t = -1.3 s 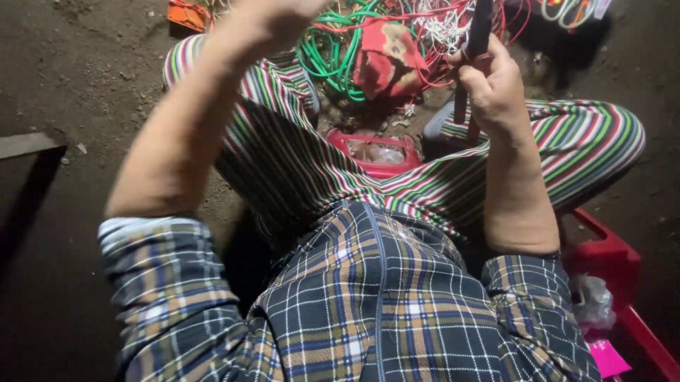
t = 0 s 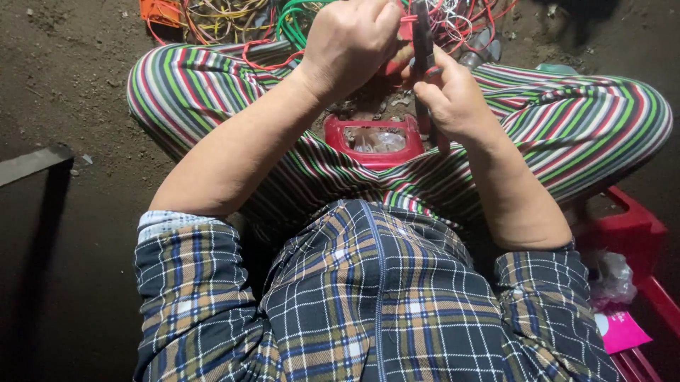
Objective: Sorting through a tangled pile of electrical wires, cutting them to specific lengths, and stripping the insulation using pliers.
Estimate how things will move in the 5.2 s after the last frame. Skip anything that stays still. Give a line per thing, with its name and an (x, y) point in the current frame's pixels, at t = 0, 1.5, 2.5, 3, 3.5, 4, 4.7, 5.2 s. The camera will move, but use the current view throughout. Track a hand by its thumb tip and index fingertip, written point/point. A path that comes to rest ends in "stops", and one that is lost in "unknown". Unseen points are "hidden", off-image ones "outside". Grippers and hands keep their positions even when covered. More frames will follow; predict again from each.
pliers with red and black handles: (425, 66) (428, 56) (439, 38) (426, 58) (427, 61) (429, 61) (414, 66) (446, 35)
left hand: (412, 34)/(390, 14) (394, 42)/(378, 28) (399, 41)/(395, 41) (391, 29)/(392, 38) (388, 33)/(388, 50) (387, 19)/(390, 43) (394, 37)/(389, 15) (391, 17)/(402, 33)
right hand: (422, 89)/(399, 63) (440, 86)/(441, 30) (447, 74)/(465, 20) (423, 77)/(408, 50) (426, 79)/(409, 59) (424, 75)/(411, 36) (418, 81)/(397, 54) (446, 69)/outside

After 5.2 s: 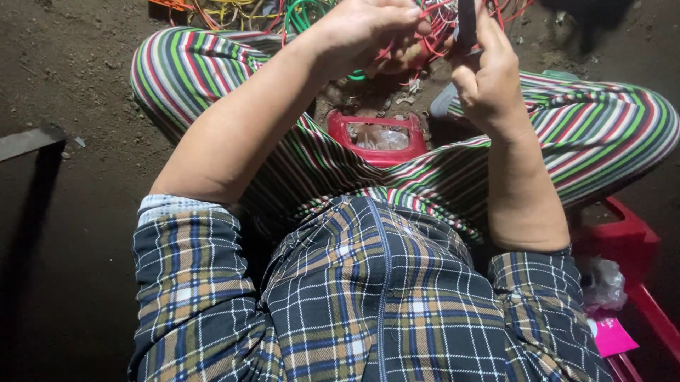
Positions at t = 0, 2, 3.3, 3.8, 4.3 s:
pliers with red and black handles: (467, 34) (607, 44) (471, 78) (437, 92) (434, 97)
long red twisted wire: (431, 11) (96, 33) (444, 50) (425, 46) (429, 47)
left hand: (414, 11)/(422, 29) outside (425, 56)/(420, 69) (420, 42)/(410, 39) (429, 45)/(419, 42)
right hand: (464, 69)/outside (608, 50)/outside (472, 105)/(477, 47) (440, 117)/(426, 73) (434, 118)/(416, 83)

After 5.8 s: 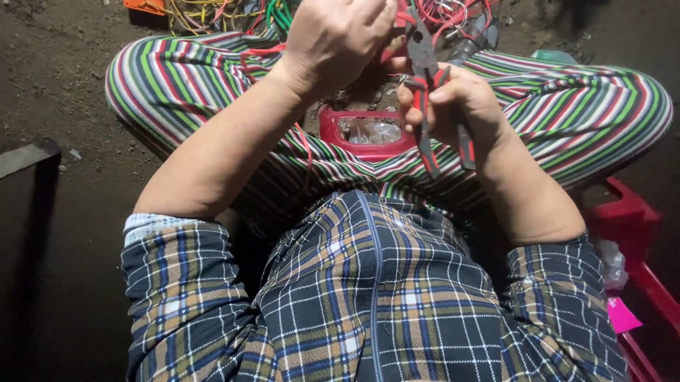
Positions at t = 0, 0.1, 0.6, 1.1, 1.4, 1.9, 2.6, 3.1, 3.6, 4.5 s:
pliers with red and black handles: (429, 85) (434, 85) (433, 65) (429, 65) (416, 85) (421, 82) (431, 50) (432, 50) (435, 87) (437, 65)
long red twisted wire: (404, 18) (411, 19) (407, 27) (405, 31) (393, 29) (398, 34) (401, 7) (403, 11) (399, 29) (405, 9)
left hand: (398, 26)/(391, 2) (395, 20)/(393, 1) (388, 29)/(387, 50) (389, 31)/(389, 48) (395, 40)/(376, 37) (385, 27)/(379, 40) (377, 5)/(374, 35) (378, 11)/(371, 38) (394, 26)/(380, 20) (381, 15)/(373, 37)
right hand: (438, 101)/(400, 64) (439, 99)/(406, 56) (442, 98)/(416, 56) (431, 95)/(414, 44) (420, 103)/(402, 88) (424, 103)/(403, 75) (434, 86)/(430, 22) (434, 83)/(436, 20) (441, 100)/(422, 77) (435, 87)/(416, 55)

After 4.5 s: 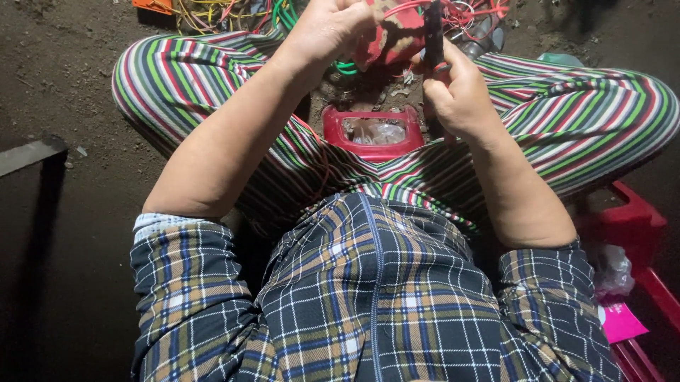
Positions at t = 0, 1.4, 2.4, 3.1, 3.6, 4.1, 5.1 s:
pliers with red and black handles: (437, 64) (430, 73) (427, 54) (444, 65) (427, 67) (419, 94) (428, 84)
long red twisted wire: (404, 7) (403, 13) (401, 27) (412, 15) (404, 38) (408, 45) (399, 30)
left hand: (379, 13)/(371, 35) (378, 17)/(386, 27) (382, 32)/(384, 41) (384, 34)/(393, 40) (390, 45)/(399, 51) (390, 50)/(383, 41) (396, 36)/(385, 22)
right hand: (435, 86)/(416, 53) (430, 99)/(409, 74) (431, 90)/(425, 31) (448, 91)/(426, 56) (433, 97)/(405, 56) (423, 106)/(405, 83) (429, 102)/(400, 69)

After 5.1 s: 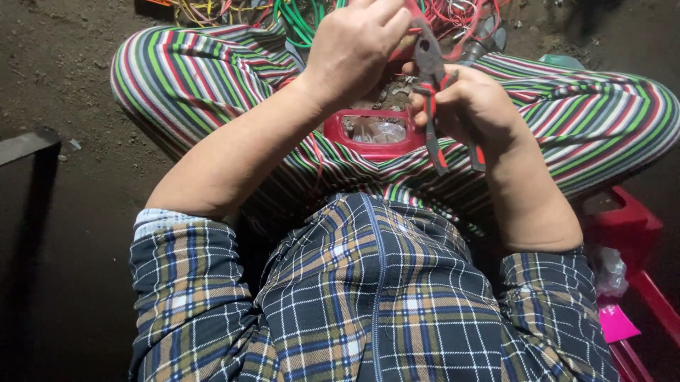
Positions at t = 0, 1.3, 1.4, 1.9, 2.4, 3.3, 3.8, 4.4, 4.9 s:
pliers with red and black handles: (438, 87) (438, 77) (433, 65) (422, 87) (452, 67) (450, 92) (572, 35) (530, 39) (645, 8)
long red twisted wire: (412, 31) (421, 21) (418, 23) (408, 26) (425, 14) (420, 36) (343, 41) (392, 73) (298, 52)
left hand: (410, 38)/(400, 23) (402, 33)/(402, 30) (402, 35)/(405, 35) (400, 35)/(401, 5) (402, 25)/(408, 49) (401, 41)/(392, 33) (240, 76)/(251, 100) (361, 166)/(359, 136) (114, 110)/(135, 91)
right hand: (439, 105)/(410, 71) (439, 102)/(417, 67) (438, 100)/(421, 47) (426, 105)/(410, 71) (450, 91)/(434, 56) (452, 107)/(420, 69) (555, 62)/outside (520, 60)/(518, 8) (664, 6)/outside

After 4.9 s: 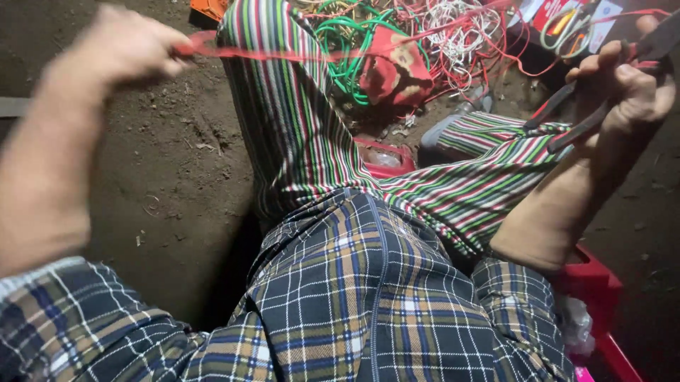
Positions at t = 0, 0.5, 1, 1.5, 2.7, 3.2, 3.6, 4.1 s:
pliers with red and black handles: (616, 72) (566, 85) (533, 78) (606, 110) (584, 95) (549, 92) (497, 91) (469, 99)
long red twisted wire: (351, 55) (343, 80) (391, 90) (463, 109) (415, 69) (493, 67) (460, 83) (455, 52)
left hand: (172, 74)/(193, 64) (89, 148)/(14, 131) (181, 68)/(187, 51) (314, 41)/(311, 41) (206, 156)/(203, 168) (482, 58)/(478, 100) (446, 99)/(440, 107) (430, 47)/(427, 45)
right hand: (630, 71)/(653, 21) (554, 108)/(559, 45) (531, 98)/(525, 59) (600, 119)/(624, 68) (575, 116)/(583, 76) (530, 114)/(542, 72) (492, 97)/(513, 49) (466, 126)/(454, 91)

